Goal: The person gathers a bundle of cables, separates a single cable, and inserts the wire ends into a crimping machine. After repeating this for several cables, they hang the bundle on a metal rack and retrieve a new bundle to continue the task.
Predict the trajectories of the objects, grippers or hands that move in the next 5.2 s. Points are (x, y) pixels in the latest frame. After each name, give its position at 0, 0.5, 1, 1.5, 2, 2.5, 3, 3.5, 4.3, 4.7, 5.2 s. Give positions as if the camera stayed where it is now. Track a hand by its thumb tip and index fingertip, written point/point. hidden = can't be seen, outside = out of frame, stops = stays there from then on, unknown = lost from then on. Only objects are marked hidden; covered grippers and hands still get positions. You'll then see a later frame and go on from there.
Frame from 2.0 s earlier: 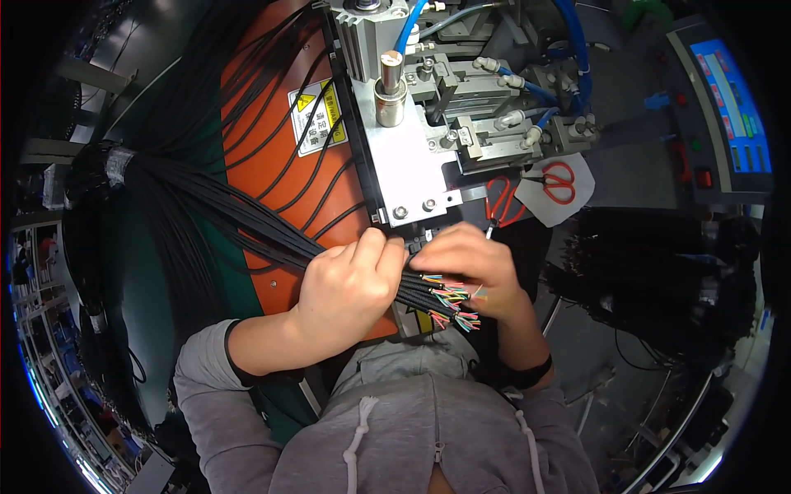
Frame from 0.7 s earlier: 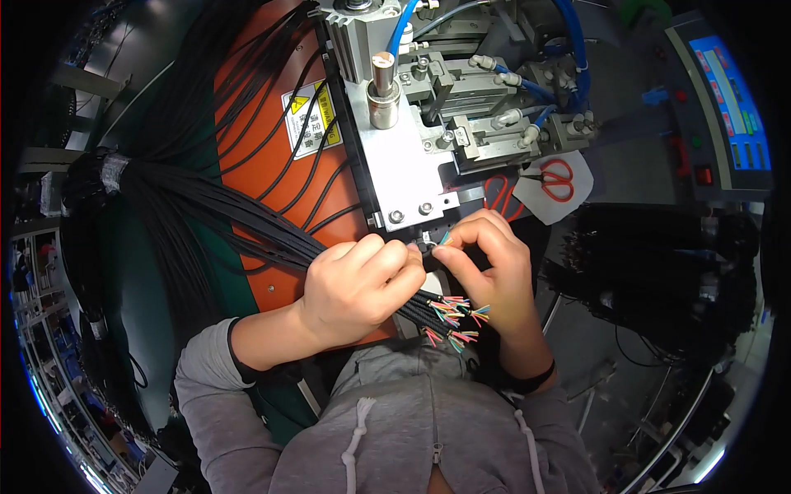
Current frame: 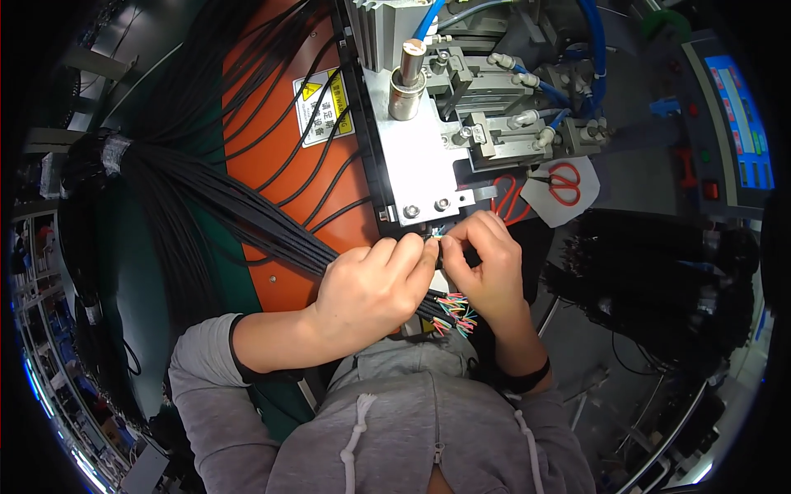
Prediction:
single black cable: hidden hidden hidden hidden hidden hidden hidden (432, 281) (439, 255) (441, 254) (448, 256)
left hand: (409, 267)/(436, 242) (409, 260)/(439, 237) (410, 261)/(438, 234) (412, 267)/(433, 242) (411, 270)/(435, 241) (412, 261)/(421, 239) (398, 262)/(408, 244) (415, 274)/(429, 251) (425, 273)/(422, 256) (421, 275)/(425, 257) (412, 265)/(434, 247)
right hand: (447, 236)/(455, 236) (449, 233)/(456, 235) (452, 233)/(458, 233) (455, 251)/(462, 242) (452, 232)/(457, 232) (447, 231)/(452, 229) (450, 230)/(454, 222) (444, 290)/(445, 276) (434, 269)/(451, 257) (444, 263)/(463, 255) (454, 267)/(468, 264)

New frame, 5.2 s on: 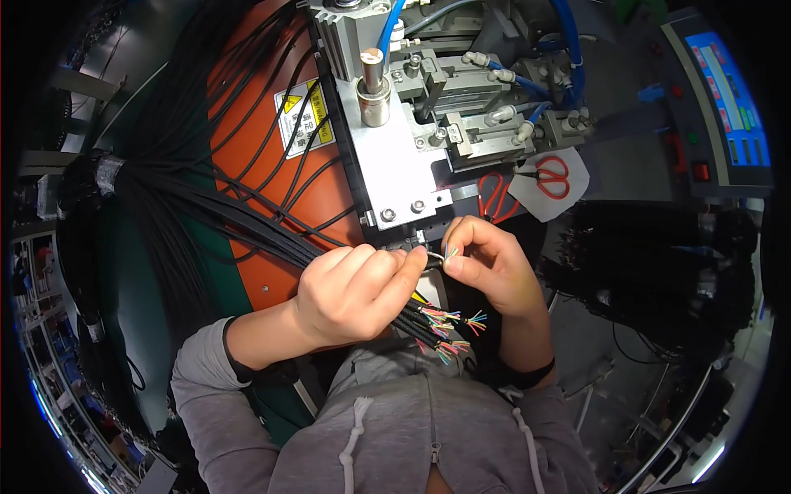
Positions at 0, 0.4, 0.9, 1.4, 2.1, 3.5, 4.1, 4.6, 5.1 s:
single black cable: (434, 257) (421, 236) (422, 237) (413, 238) hidden hidden hidden hidden hidden
single black cable: hidden hidden hidden hidden (424, 260) (427, 251) (420, 237) (413, 233) hidden
left hand: (399, 267)/(418, 248) (401, 266)/(423, 244) (398, 264)/(412, 242) (378, 271)/(387, 248) (410, 268)/(407, 248) (395, 270)/(414, 245) (397, 266)/(420, 241) (393, 261)/(409, 241) (394, 266)/(394, 248)
right hand: (440, 267)/(454, 263) (434, 236)/(442, 235) (430, 240)/(433, 235) (437, 232)/(441, 223) (426, 271)/(443, 250) (438, 257)/(449, 254) (433, 234)/(441, 236) (429, 228)/(433, 224) (445, 279)/(446, 268)

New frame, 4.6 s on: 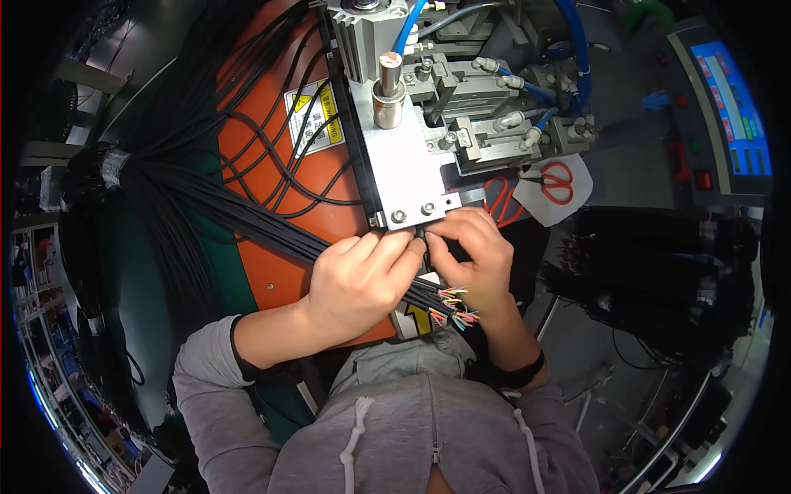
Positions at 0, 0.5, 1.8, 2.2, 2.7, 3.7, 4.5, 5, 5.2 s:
single black cable: hidden (433, 287) (434, 255) (432, 255) (431, 256) (430, 239) (421, 241) hidden hidden
single black cable: hidden hidden hidden hidden hidden hidden hidden (418, 288) (448, 271)
left hand: (401, 262)/(417, 242) (401, 267)/(402, 249) (413, 273)/(416, 257) (416, 276)/(415, 262) (404, 272)/(416, 259) (407, 272)/(429, 241) (395, 267)/(404, 248) (409, 273)/(417, 250) (424, 274)/(437, 251)
right hand: (436, 230)/(441, 226) (451, 281)/(453, 270) (436, 265)/(452, 251) (441, 260)/(458, 256) (442, 259)/(457, 257) (442, 238)/(448, 239) (441, 231)/(444, 226) (434, 303)/(431, 287) (439, 282)/(446, 266)

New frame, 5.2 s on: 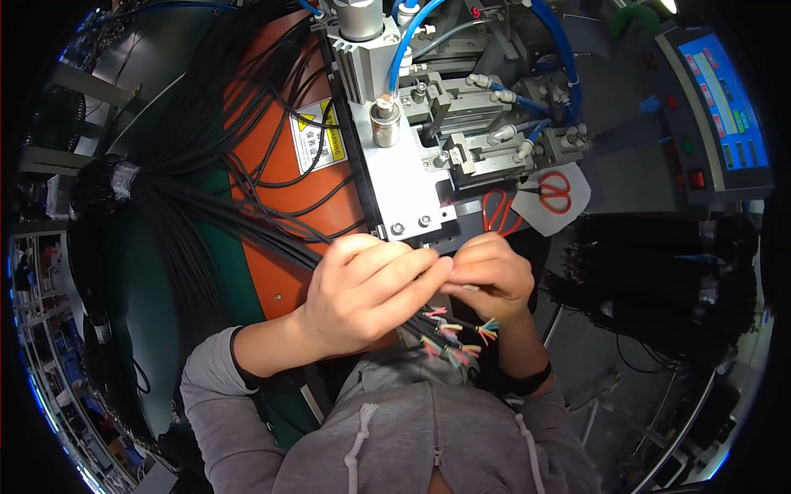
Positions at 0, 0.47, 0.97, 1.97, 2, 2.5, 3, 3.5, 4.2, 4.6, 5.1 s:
single black cable: (445, 279) (428, 269) (430, 261) (428, 248) (427, 248) (428, 249) (417, 251) hidden hidden hidden hidden
single black cable: hidden hidden hidden hidden hidden hidden hidden (446, 275) (438, 276) (434, 282) (423, 263)
left hand: (422, 283)/(434, 261) (412, 278)/(406, 266) (407, 278)/(407, 279) (407, 274)/(430, 251) (407, 273)/(430, 250) (403, 274)/(426, 252) (388, 280)/(397, 260) (426, 291)/(431, 266) (424, 289)/(420, 275) (425, 290)/(417, 280) (399, 294)/(404, 282)
right hand: (437, 291)/(444, 274) (431, 262)/(445, 256) (439, 267)/(452, 261) (441, 247)/(447, 248) (440, 246)/(447, 248) (440, 246)/(447, 247) (438, 245)/(446, 243) (443, 284)/(451, 267) (425, 287)/(454, 254) (424, 294)/(442, 271) (431, 266)/(447, 264)

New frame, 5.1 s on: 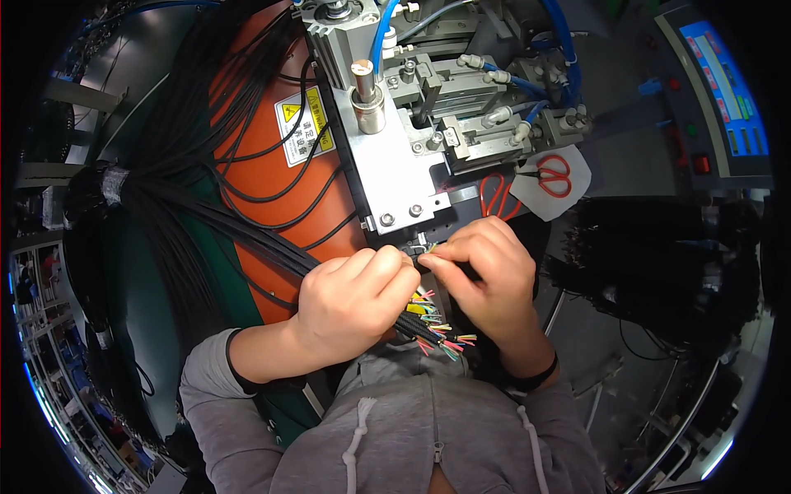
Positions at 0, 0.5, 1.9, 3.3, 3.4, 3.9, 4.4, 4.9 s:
single black cable: (418, 254) (418, 251) (426, 238) hidden hidden hidden hidden hidden
left hand: (394, 288)/(399, 276) (402, 273)/(408, 261) (400, 262)/(411, 242) (408, 273)/(409, 256) (397, 274)/(406, 254) (401, 277)/(429, 253) (402, 270)/(425, 241) (399, 267)/(414, 244)
right hand: (427, 258)/(443, 255) (430, 249)/(446, 251) (432, 234)/(438, 237) (423, 257)/(441, 250) (428, 256)/(446, 249) (440, 248)/(449, 248) (436, 234)/(444, 235) (434, 232)/(439, 229)

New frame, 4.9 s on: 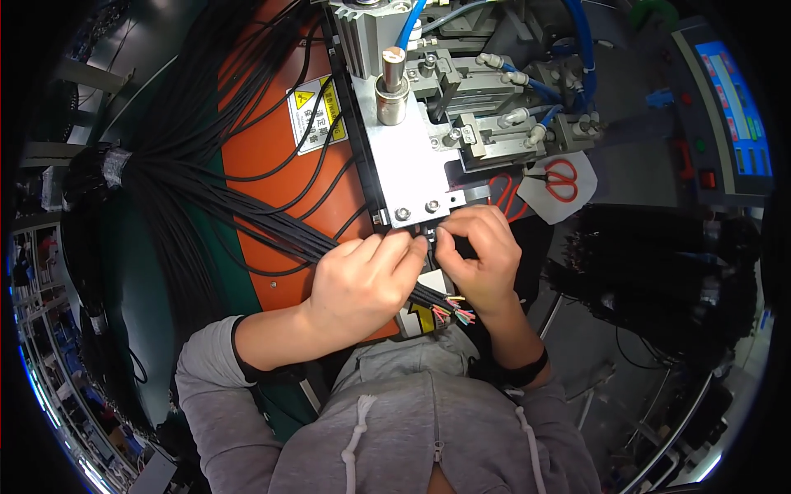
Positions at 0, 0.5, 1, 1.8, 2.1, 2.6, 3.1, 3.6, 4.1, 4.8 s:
single black cable: hidden (435, 283) (440, 265) (435, 252) (435, 247) (437, 246) (440, 245) (434, 233) (431, 235) hidden
left hand: (406, 262)/(423, 240) (424, 277)/(431, 251) (428, 275)/(425, 257) (405, 276)/(418, 253) (405, 274)/(421, 247) (404, 268)/(423, 248) (411, 275)/(437, 250) (407, 270)/(434, 237) (404, 261)/(415, 242) (407, 273)/(417, 250)
right hand: (442, 229)/(447, 226) (444, 288)/(446, 275) (430, 273)/(458, 244) (441, 257)/(457, 247) (448, 250)/(461, 242) (448, 248)/(462, 248) (452, 243)/(458, 241) (445, 233)/(451, 235) (440, 231)/(446, 232) (450, 302)/(443, 290)

